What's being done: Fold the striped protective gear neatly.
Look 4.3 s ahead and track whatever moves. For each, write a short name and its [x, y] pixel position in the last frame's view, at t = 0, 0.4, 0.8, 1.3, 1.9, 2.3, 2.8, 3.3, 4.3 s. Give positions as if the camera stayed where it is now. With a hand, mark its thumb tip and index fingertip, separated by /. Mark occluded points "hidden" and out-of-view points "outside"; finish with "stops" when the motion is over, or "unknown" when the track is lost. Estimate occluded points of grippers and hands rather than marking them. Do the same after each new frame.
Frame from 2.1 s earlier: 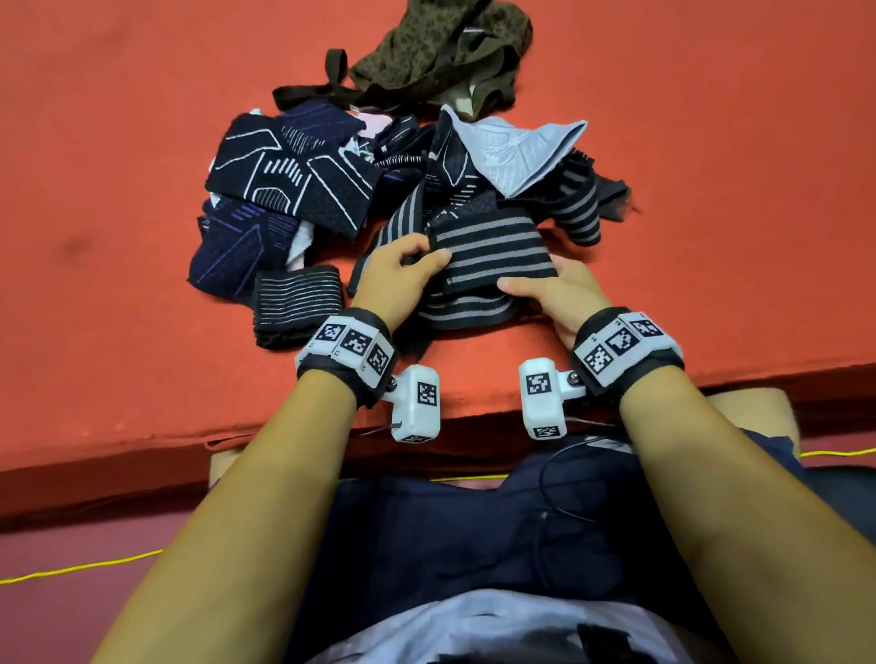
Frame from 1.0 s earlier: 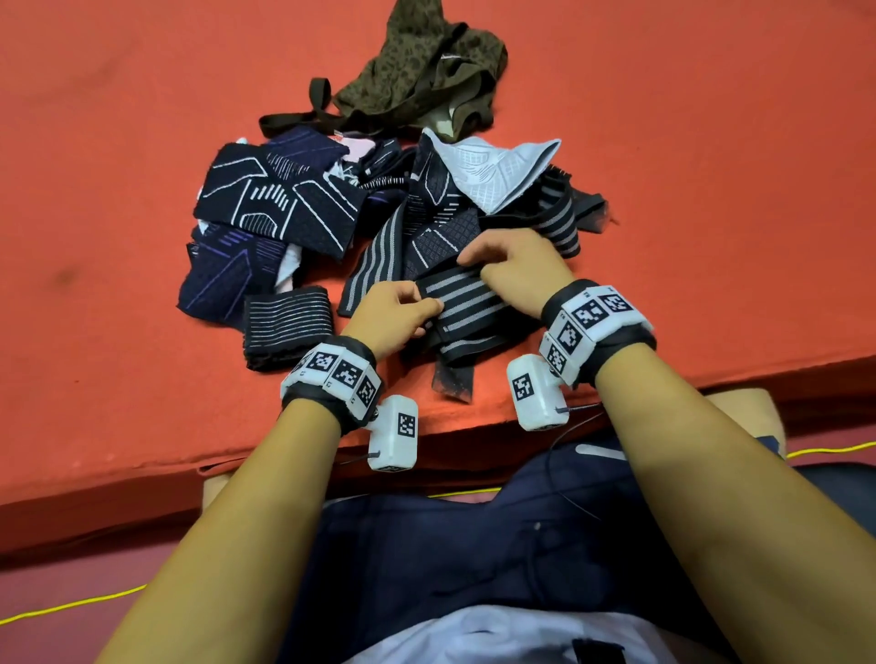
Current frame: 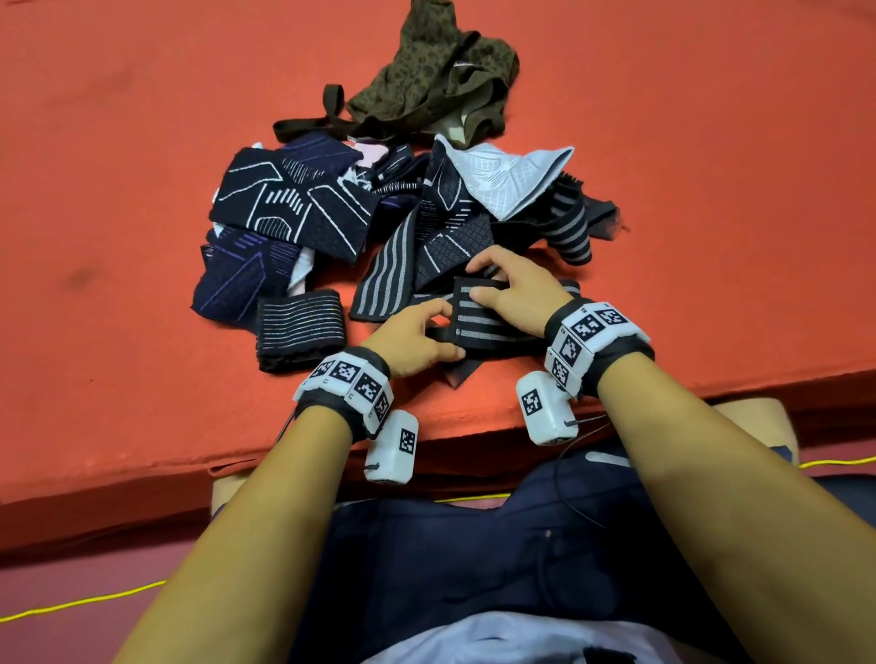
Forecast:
black wrap with grey stripes: [493, 324] [484, 329] [471, 330] [487, 332] [478, 334] stops
left hand: [457, 353]/[462, 329] [422, 317]/[450, 325] [415, 323]/[430, 309] [462, 320]/[441, 335] [448, 326]/[433, 347] [447, 332]/[433, 329] [446, 335]/[419, 323] [421, 337]/[398, 335] [467, 363]/[463, 312]
right hand: [469, 294]/[469, 279] [495, 312]/[491, 306] [468, 312]/[468, 300] [458, 297]/[459, 292] [471, 310]/[474, 291] [454, 363]/[452, 312] [465, 316]/[475, 295] [485, 323]/[484, 289] [489, 369]/[479, 321]

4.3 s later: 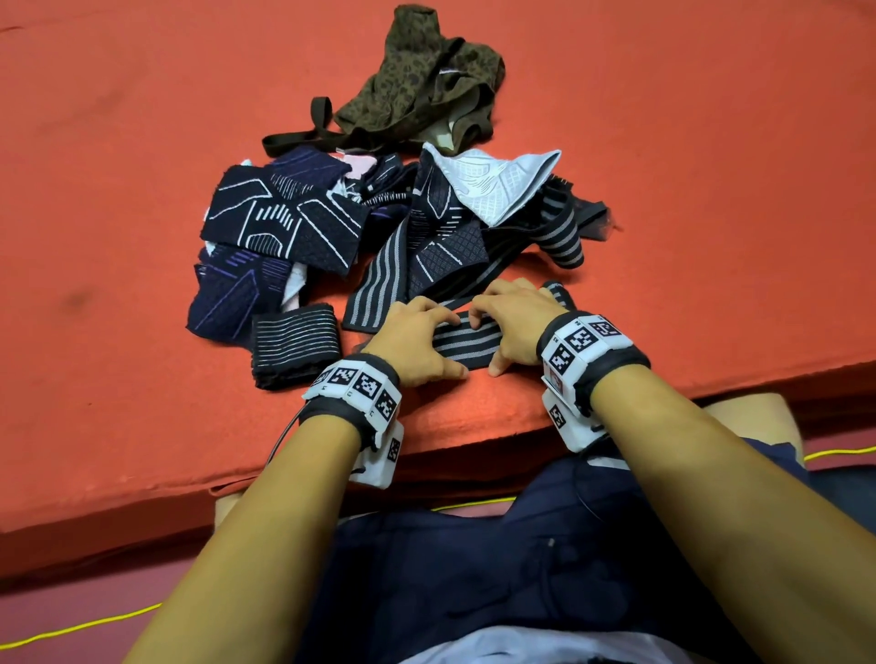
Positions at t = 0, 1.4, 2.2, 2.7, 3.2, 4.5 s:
black wrap with grey stripes: [472, 338] [477, 335] [490, 330] [498, 326] [484, 335] [440, 343]
left hand: [464, 371]/[457, 319] [458, 367]/[456, 324] [408, 331]/[391, 324] [448, 302]/[444, 334] [441, 330]/[442, 323] [409, 328]/[391, 312]
right hand: [486, 376]/[474, 328] [467, 341]/[486, 314] [423, 358]/[432, 340] [441, 361]/[457, 346] [455, 345]/[469, 335] [455, 337]/[455, 337]

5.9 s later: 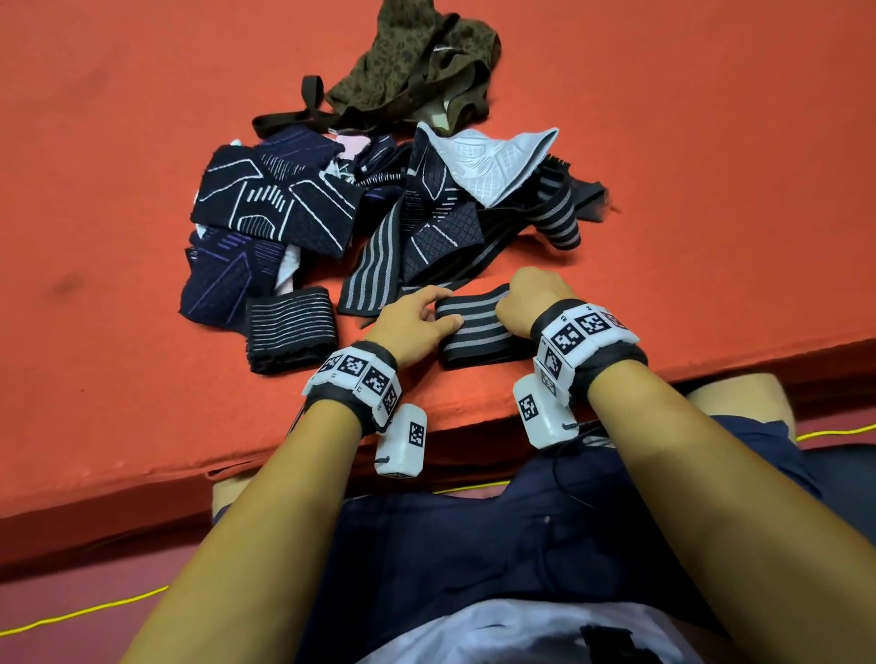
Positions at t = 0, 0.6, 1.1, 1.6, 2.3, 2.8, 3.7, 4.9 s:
black wrap with grey stripes: [479, 327] [462, 324] [454, 327] [388, 287] [285, 301] [283, 308] [278, 277] [273, 265]
long black wrap with grey stripes: [375, 267] [375, 267] [375, 267] [375, 267] [375, 267] [375, 267] [375, 267] [430, 281]
left hand: [467, 316]/[463, 299] [442, 297]/[423, 303] [447, 307]/[417, 291] [379, 264]/[341, 267] [268, 297]/[236, 289] [268, 306]/[247, 327] [266, 272]/[245, 287] [415, 281]/[424, 275]
right hand: [512, 300]/[518, 305] [492, 295]/[499, 300] [476, 303]/[498, 301] [404, 269]/[435, 251] [314, 285]/[332, 271] [296, 296]/[326, 294] [299, 260]/[324, 254] [454, 257]/[456, 263]

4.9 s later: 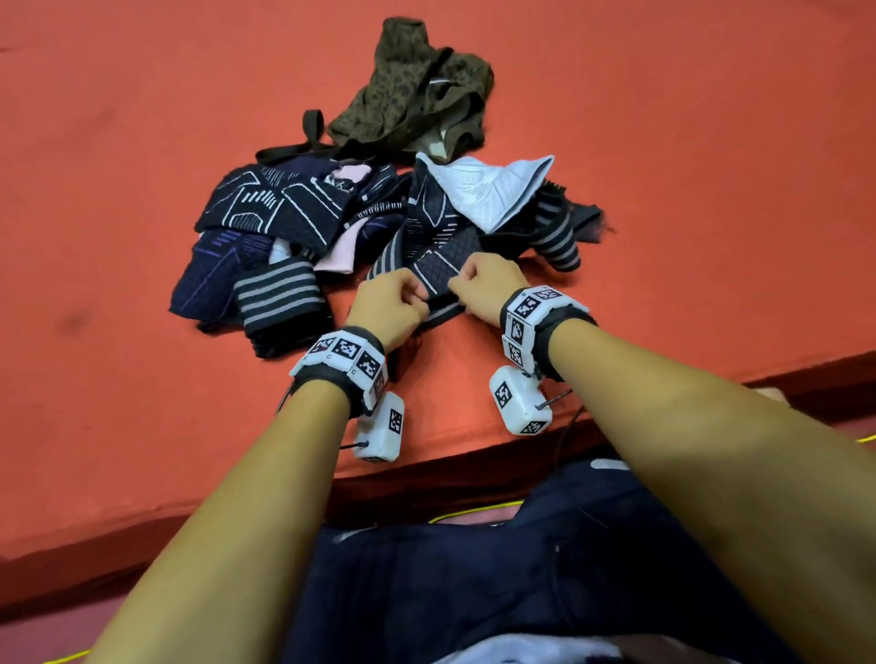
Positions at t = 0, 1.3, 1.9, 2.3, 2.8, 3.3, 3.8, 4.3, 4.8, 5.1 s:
long black wrap with grey stripes: [435, 308] [447, 274] [448, 274] [448, 279] [455, 313] [441, 320] [429, 334] [429, 329] [448, 339] [447, 322]
left hand: [419, 306]/[428, 301] [410, 303]/[400, 269] [407, 304]/[397, 277] [414, 309]/[400, 277] [449, 324]/[438, 309] [415, 325]/[402, 323] [415, 334]/[418, 319] [379, 335]/[390, 312] [404, 322]/[390, 324] [436, 323]/[424, 254]
right hand: [456, 282]/[459, 288] [484, 278]/[498, 230] [492, 265]/[500, 213] [490, 266]/[495, 224] [487, 290]/[505, 283] [514, 305]/[525, 310] [430, 307]/[407, 284] [457, 307]/[445, 307] [473, 327]/[478, 329] [444, 288]/[431, 288]

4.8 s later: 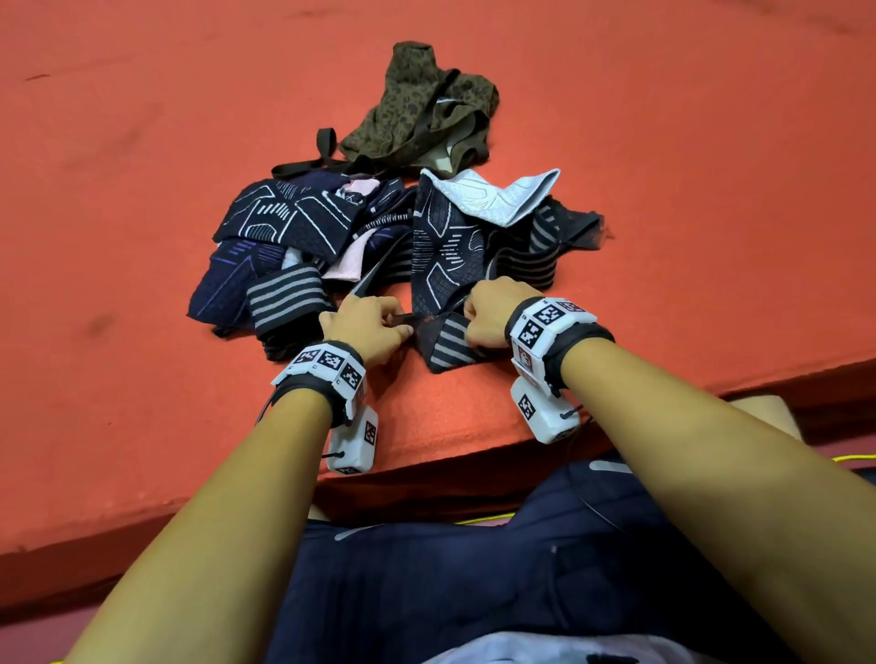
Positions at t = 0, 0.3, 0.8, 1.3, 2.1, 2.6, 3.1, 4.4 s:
long black wrap with grey stripes: [449, 342] [448, 325] [448, 326] [436, 332] [463, 363] [516, 340] [512, 311] [480, 318]
left hand: [409, 327]/[395, 329] [438, 328]/[429, 262] [435, 314]/[422, 321] [389, 320]/[397, 304] [436, 342]/[451, 339] [501, 371]/[493, 341] [501, 381]/[494, 341] [453, 247]/[451, 240]
right hand: [474, 332]/[479, 333] [446, 294]/[434, 295] [490, 276]/[483, 259] [483, 291]/[480, 290] [490, 310]/[471, 305] [554, 245]/[559, 255] [492, 277]/[545, 269] [492, 298]/[498, 283]

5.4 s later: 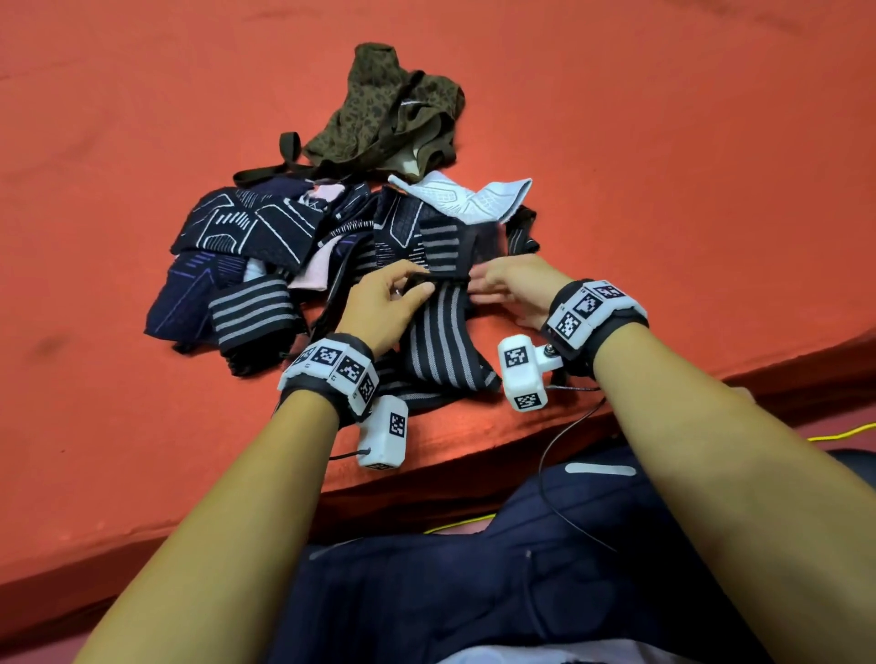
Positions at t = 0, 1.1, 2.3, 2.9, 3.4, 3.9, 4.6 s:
long black wrap with grey stripes: [441, 335] [478, 307] [448, 369] [446, 373] [443, 374] [451, 377] [442, 367]
left hand: [430, 286]/[434, 281] [471, 307]/[479, 328] [448, 312]/[448, 315] [423, 324]/[407, 358] [415, 360]/[406, 362] [426, 353]/[413, 359] [397, 353]/[386, 358]
right hand: [484, 287]/[474, 284] [488, 266]/[504, 251] [470, 353]/[461, 334] [431, 363]/[420, 343] [427, 365]/[423, 352] [435, 369]/[453, 350] [458, 359]/[477, 336]

